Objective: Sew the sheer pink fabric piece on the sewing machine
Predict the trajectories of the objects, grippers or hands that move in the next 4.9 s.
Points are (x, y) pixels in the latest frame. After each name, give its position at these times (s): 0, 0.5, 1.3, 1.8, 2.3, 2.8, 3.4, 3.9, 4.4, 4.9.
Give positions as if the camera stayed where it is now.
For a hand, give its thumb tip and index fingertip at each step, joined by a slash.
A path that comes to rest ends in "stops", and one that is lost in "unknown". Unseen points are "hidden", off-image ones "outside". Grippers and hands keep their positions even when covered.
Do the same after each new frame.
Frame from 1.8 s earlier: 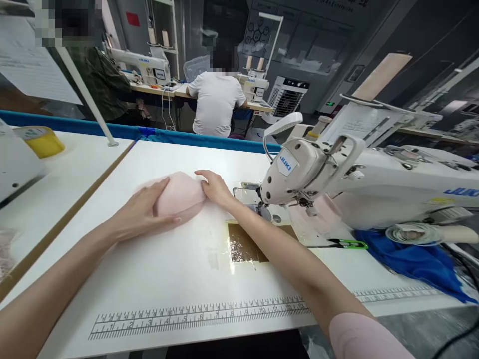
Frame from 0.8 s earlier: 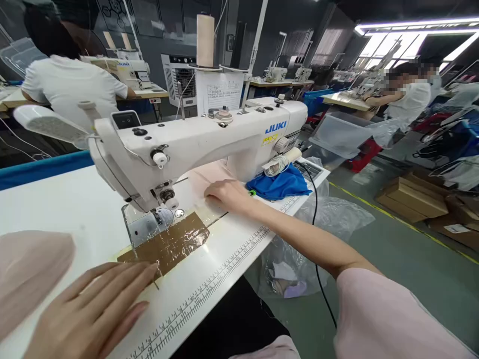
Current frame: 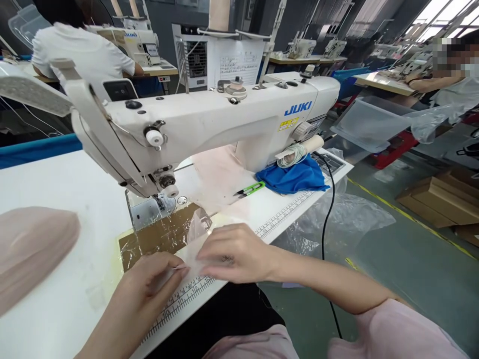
sheer pink fabric piece: (192, 249) (179, 258) (156, 278) (141, 302) (136, 305) (98, 355) (141, 316) (158, 265) (175, 273) (193, 281)
sheer pink fabric piece: hidden (228, 171) (169, 266) (153, 304) (145, 301) (127, 341) (159, 298) (165, 262) (316, 267) (369, 347)
left hand: (185, 269)/(184, 274) (162, 271)/(157, 286) (149, 259)/(137, 287) (136, 262)/(154, 261) (124, 265)/(147, 252) (111, 259)/(153, 250) (129, 254)/(133, 280) (151, 232)/(138, 258) unknown
right hand: (201, 261)/(201, 255) (242, 163)/(233, 166) (163, 264)/(172, 257) (157, 293)/(152, 273) (126, 326)/(144, 297) (126, 292)/(143, 291) (166, 259)/(169, 248) (157, 236)/(160, 236) (332, 261)/(350, 275) (358, 330)/(354, 323)

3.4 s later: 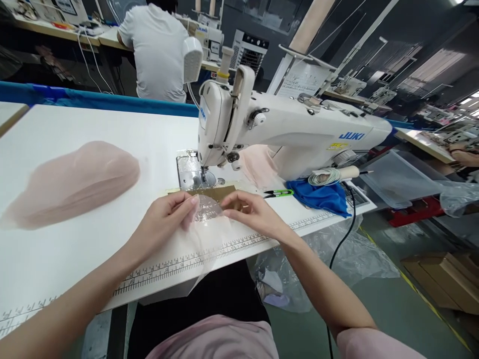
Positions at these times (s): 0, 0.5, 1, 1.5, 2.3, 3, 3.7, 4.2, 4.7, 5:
sheer pink fabric piece: (196, 244) (211, 215) (223, 225) (236, 236) (207, 240) (205, 232) (212, 220) (213, 219) (213, 219) (212, 223)
sheer pink fabric piece: (211, 237) (216, 215) (332, 267) (383, 317) (249, 247) (217, 230) (219, 219) (220, 218) (220, 218) (219, 222)
left hand: (200, 196)/(193, 218) (212, 188)/(196, 204) unknown
right hand: (222, 211)/(221, 206) (213, 194)/(214, 196) (350, 265)/(363, 281) (379, 301)/(371, 302) (233, 218)/(234, 222) (217, 196)/(219, 198) (214, 193)/(212, 192) (215, 194)/(212, 193) (215, 192)/(210, 195) (217, 199)/(214, 207)

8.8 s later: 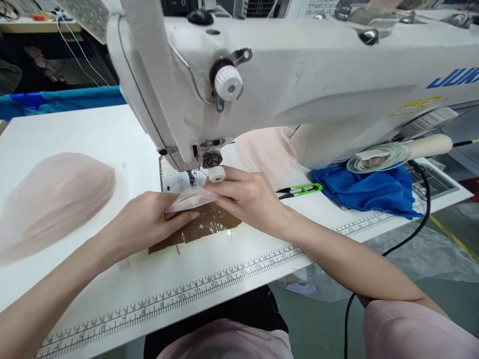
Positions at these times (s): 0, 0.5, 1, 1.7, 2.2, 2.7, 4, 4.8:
sheer pink fabric piece: (190, 200) (194, 220) (194, 216) (191, 197) (191, 202) (191, 202) (189, 190) (190, 186)
sheer pink fabric piece: (198, 199) (201, 222) (201, 217) (197, 198) (198, 202) (198, 201) (196, 189) (196, 186)
left hand: (196, 212)/(184, 219) (194, 230)/(194, 229) (188, 233)/(202, 217) (186, 207)/(197, 192) (184, 225)/(200, 207) (184, 222)/(199, 205) (180, 207)/(195, 192) (182, 203)/(193, 187)
right hand: (210, 189)/(201, 191) (212, 213)/(212, 220) (211, 215)/(211, 224) (208, 193)/(201, 199) (205, 202)/(207, 210) (204, 202)/(204, 209) (204, 191)/(198, 195) (205, 186)/(200, 191)

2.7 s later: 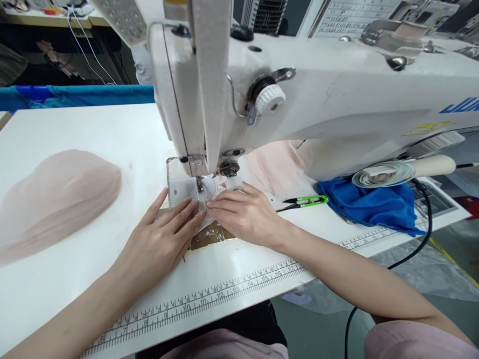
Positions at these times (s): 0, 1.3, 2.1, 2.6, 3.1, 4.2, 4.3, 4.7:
sheer pink fabric piece: (201, 207) (198, 195) (199, 191) (194, 201) (196, 212) (204, 214) stops
sheer pink fabric piece: (207, 207) (205, 195) (205, 192) (200, 203) (202, 212) (211, 218) stops
left hand: (192, 228)/(209, 212) (189, 212)/(205, 197) (191, 209)/(202, 192) (190, 213)/(187, 207) (183, 208)/(186, 201) (203, 222)/(208, 199) stops
right hand: (214, 209)/(213, 216) (214, 197)/(207, 201) (215, 192)/(208, 196) (216, 204)/(200, 206) (215, 205)/(207, 213) (212, 203)/(209, 193) stops

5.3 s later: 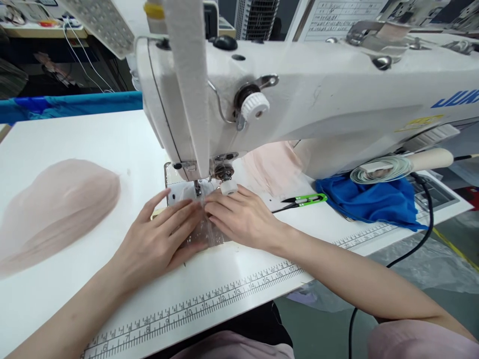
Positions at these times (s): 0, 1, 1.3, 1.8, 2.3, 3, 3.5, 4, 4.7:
sheer pink fabric piece: (204, 217) (197, 207) (196, 207) (200, 213) (199, 214) (199, 209) (197, 200) (196, 203) (194, 203)
sheer pink fabric piece: (210, 220) (206, 207) (204, 208) (207, 213) (206, 214) (206, 209) (204, 199) (202, 202) (202, 202)
left hand: (199, 237)/(208, 212) (190, 205)/(202, 203) (187, 204)/(201, 204) (191, 234)/(209, 214) (192, 227)/(208, 211) (187, 228)/(206, 215) (187, 216)/(204, 202) (184, 211)/(197, 199) (191, 213)/(201, 209)
right hand: (212, 211)/(207, 210) (212, 200)/(207, 202) (208, 205)/(203, 207) (216, 224)/(216, 235) (216, 220)/(214, 227) (214, 216)/(208, 221) (210, 205)/(204, 211) (209, 213)/(205, 218) (205, 207)/(203, 207)

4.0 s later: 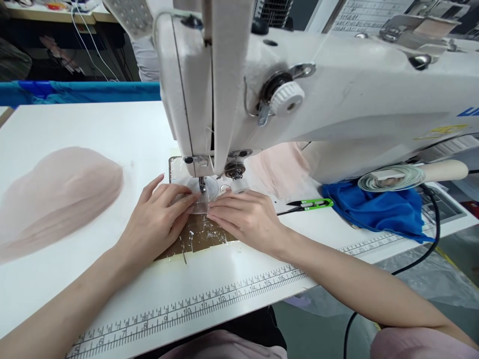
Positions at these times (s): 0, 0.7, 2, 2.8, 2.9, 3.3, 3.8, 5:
sheer pink fabric piece: (201, 199) (199, 200) (203, 201) (200, 191) (201, 191) (200, 191) (195, 185) (189, 235)
sheer pink fabric piece: (207, 199) (207, 200) (210, 201) (209, 190) (209, 190) (208, 190) (205, 186) (197, 234)
left hand: (188, 207)/(201, 195) (196, 209)/(205, 206) (196, 229)/(206, 215) (195, 215)/(208, 198) (194, 217)/(208, 198) (196, 216)/(205, 199) (196, 211)/(201, 189) (187, 224)/(180, 222)
right hand: (214, 211)/(209, 216) (211, 204)/(207, 205) (217, 213)/(214, 220) (211, 204)/(210, 204) (211, 206)/(208, 202) (211, 207)/(208, 200) (211, 203)/(207, 195) (216, 198)/(214, 196)

